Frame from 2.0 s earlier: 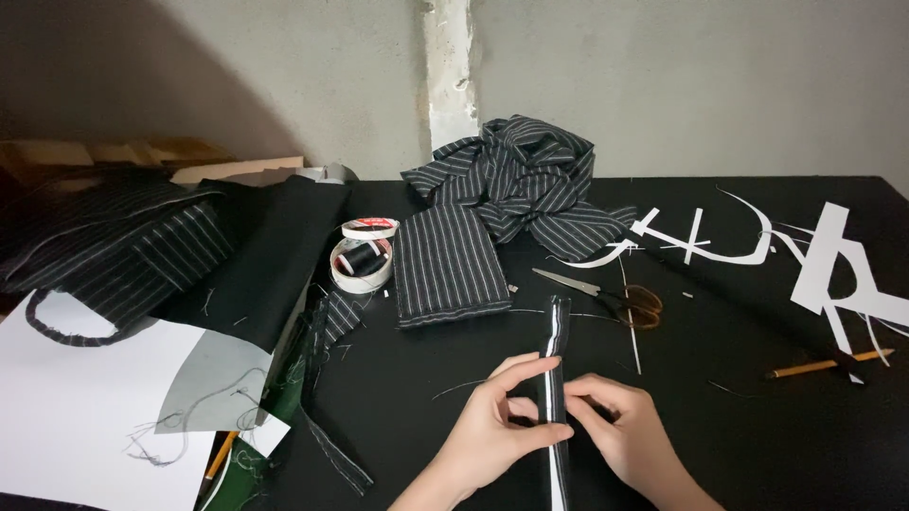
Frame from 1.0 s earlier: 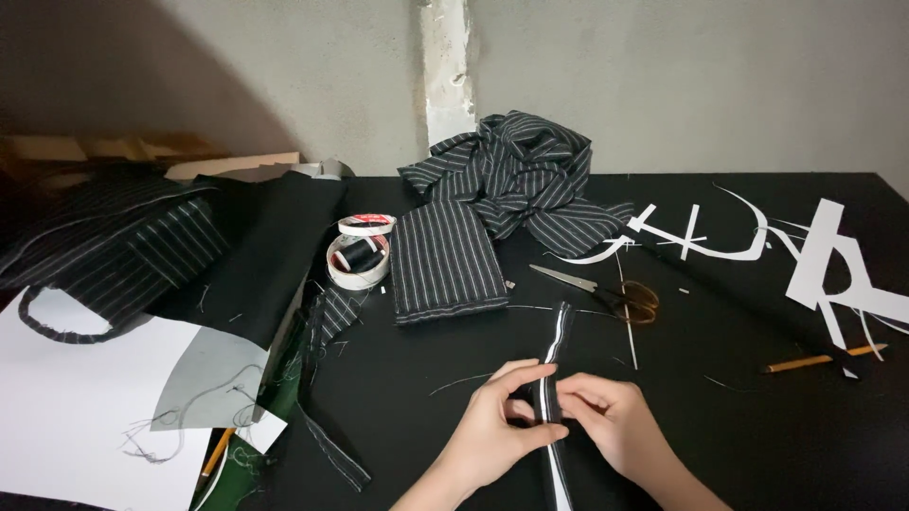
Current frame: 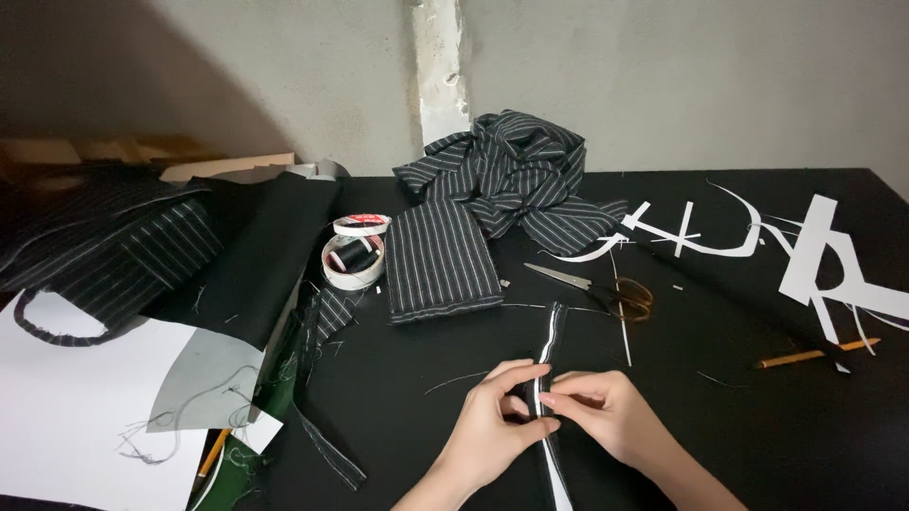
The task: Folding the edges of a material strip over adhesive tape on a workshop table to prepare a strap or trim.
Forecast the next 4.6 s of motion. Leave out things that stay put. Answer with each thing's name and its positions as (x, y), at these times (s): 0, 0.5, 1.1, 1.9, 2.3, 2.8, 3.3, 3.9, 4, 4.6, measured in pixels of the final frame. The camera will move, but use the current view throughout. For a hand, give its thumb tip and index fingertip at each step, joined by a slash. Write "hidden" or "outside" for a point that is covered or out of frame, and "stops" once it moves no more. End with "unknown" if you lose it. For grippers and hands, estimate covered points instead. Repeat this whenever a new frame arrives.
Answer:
dark striped fabric strip with white center: (538, 400) (534, 397) (541, 398) (529, 391) (527, 388) (528, 388) (528, 391) (514, 386) stops
left hand: (555, 427)/(553, 371) (555, 427)/(547, 371) (557, 429)/(549, 365) (544, 417)/(535, 353) (545, 418)/(536, 350) (544, 419)/(536, 350) (539, 420)/(537, 354) (525, 413)/(541, 365) (527, 412)/(542, 365) (530, 409)/(523, 344)
right hand: (543, 400)/(535, 413) (539, 404)/(545, 394) (703, 329)/(696, 337) (781, 296)/(763, 288) (571, 387)/(560, 385) (578, 388)/(569, 390) (562, 398)/(554, 395) (523, 387)/(530, 389) (517, 383)/(531, 386) (528, 384)/(534, 379)

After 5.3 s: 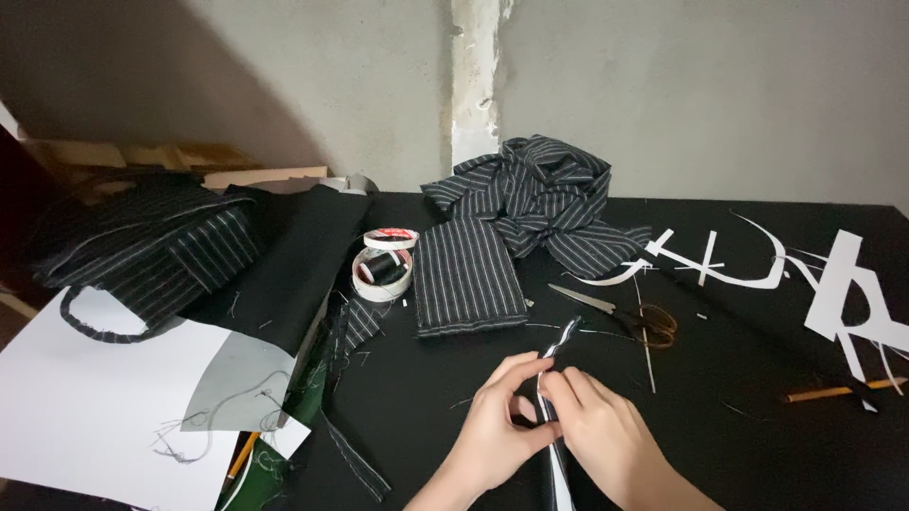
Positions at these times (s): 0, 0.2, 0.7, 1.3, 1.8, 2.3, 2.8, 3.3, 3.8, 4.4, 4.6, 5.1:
left hand: (559, 431)/(555, 365) (559, 427)/(551, 364) (569, 432)/(560, 361) (568, 432)/(560, 357) (562, 452)/(566, 367) (563, 458)/(568, 366) (564, 462)/(571, 368) (562, 462)/(569, 369) (560, 451)/(563, 361) (563, 451)/(567, 367) (566, 454)/(572, 374) (569, 452)/(571, 374)
right hand: (558, 412)/(554, 399) (556, 394)/(551, 394) (557, 400)/(562, 398) (590, 367)/(578, 372) (566, 408)/(551, 403) (594, 392)/(588, 389) (757, 354)/(751, 345) (767, 361)/(774, 344) (694, 404)/(661, 377) (567, 422)/(559, 417) (568, 420)/(561, 421) (569, 421)/(559, 428)

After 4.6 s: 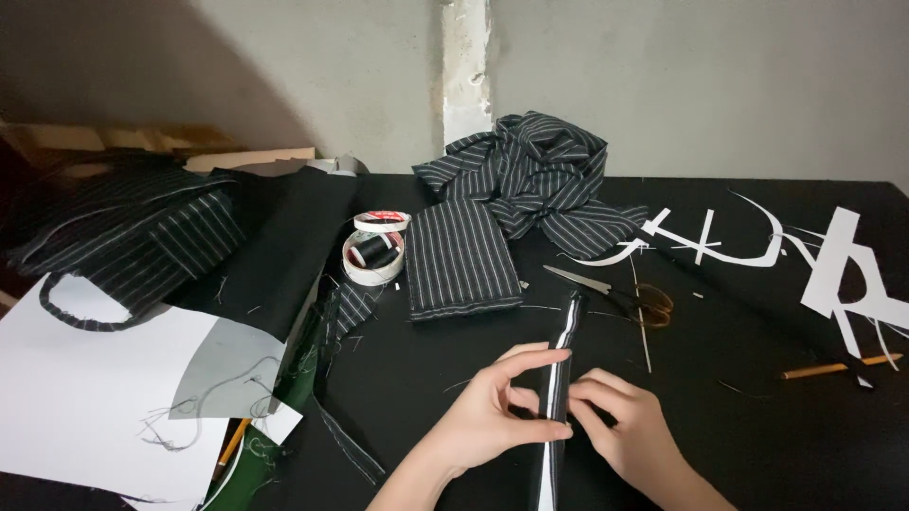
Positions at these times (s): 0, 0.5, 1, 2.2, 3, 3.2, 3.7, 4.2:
left hand: (565, 435)/(571, 355) (568, 434)/(570, 355) (566, 433)/(568, 363) (569, 432)/(570, 378) (568, 430)/(565, 363) stops
right hand: (566, 402)/(559, 403) (567, 402)/(558, 410) (565, 405)/(557, 416) (556, 412)/(566, 433) (567, 407)/(572, 395) (568, 412)/(568, 398) (572, 407)/(561, 413) (567, 409)/(561, 417)

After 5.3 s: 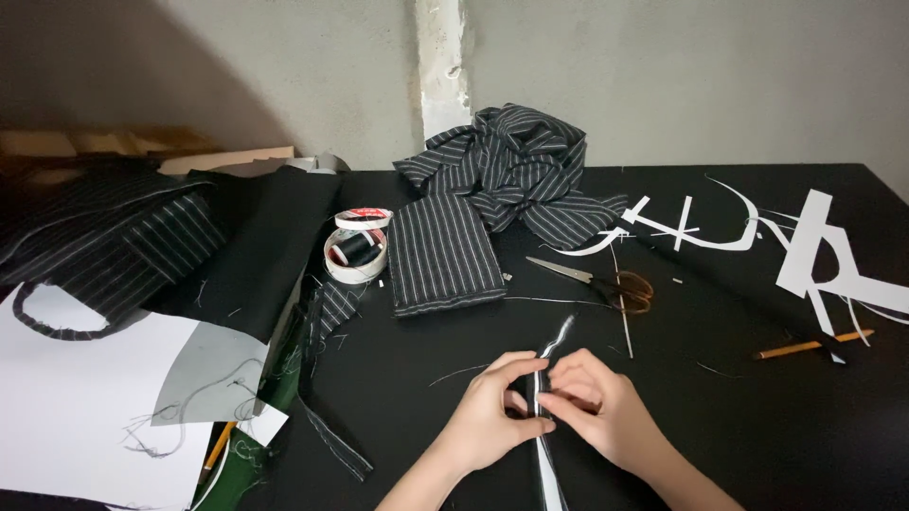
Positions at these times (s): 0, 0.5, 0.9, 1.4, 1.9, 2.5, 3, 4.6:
dark striped fabric strip with white center: (538, 397) (540, 398) (540, 393) (541, 388) (542, 389) (536, 393) (532, 390) (530, 372)
left hand: (553, 427)/(549, 367) (554, 427)/(550, 360) (552, 422)/(548, 357) (555, 420)/(550, 349) (554, 422)/(551, 350) (549, 421)/(551, 357) (546, 414)/(547, 350) (545, 400)/(536, 328)
right hand: (542, 403)/(547, 387) (773, 318)/(729, 343) unknown

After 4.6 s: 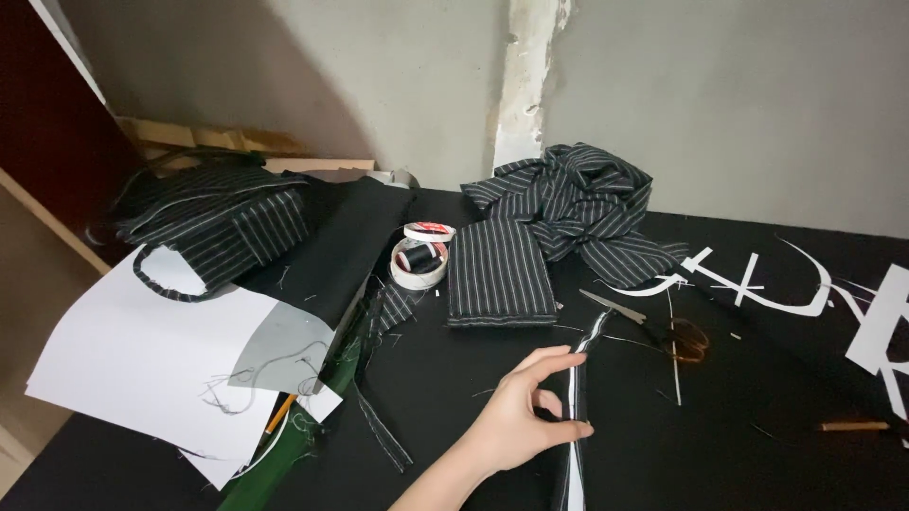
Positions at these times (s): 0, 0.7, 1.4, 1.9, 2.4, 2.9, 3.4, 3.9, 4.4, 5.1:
left hand: (589, 431)/(587, 360) (591, 436)/(593, 361) (593, 455)/(599, 372) (590, 453)/(596, 364) (586, 450)/(593, 362) (586, 447)/(591, 360) (576, 426)/(578, 348) (586, 439)/(587, 359) stops
right hand: (720, 250)/(715, 229) (815, 426)/(784, 390) (594, 419)/(584, 412) (638, 390)/(636, 374) (718, 375)/(711, 354) (787, 375)/(791, 360) (689, 416)/(671, 407) (591, 415)/(587, 419) (589, 416)/(583, 417) (588, 418)/(579, 418)

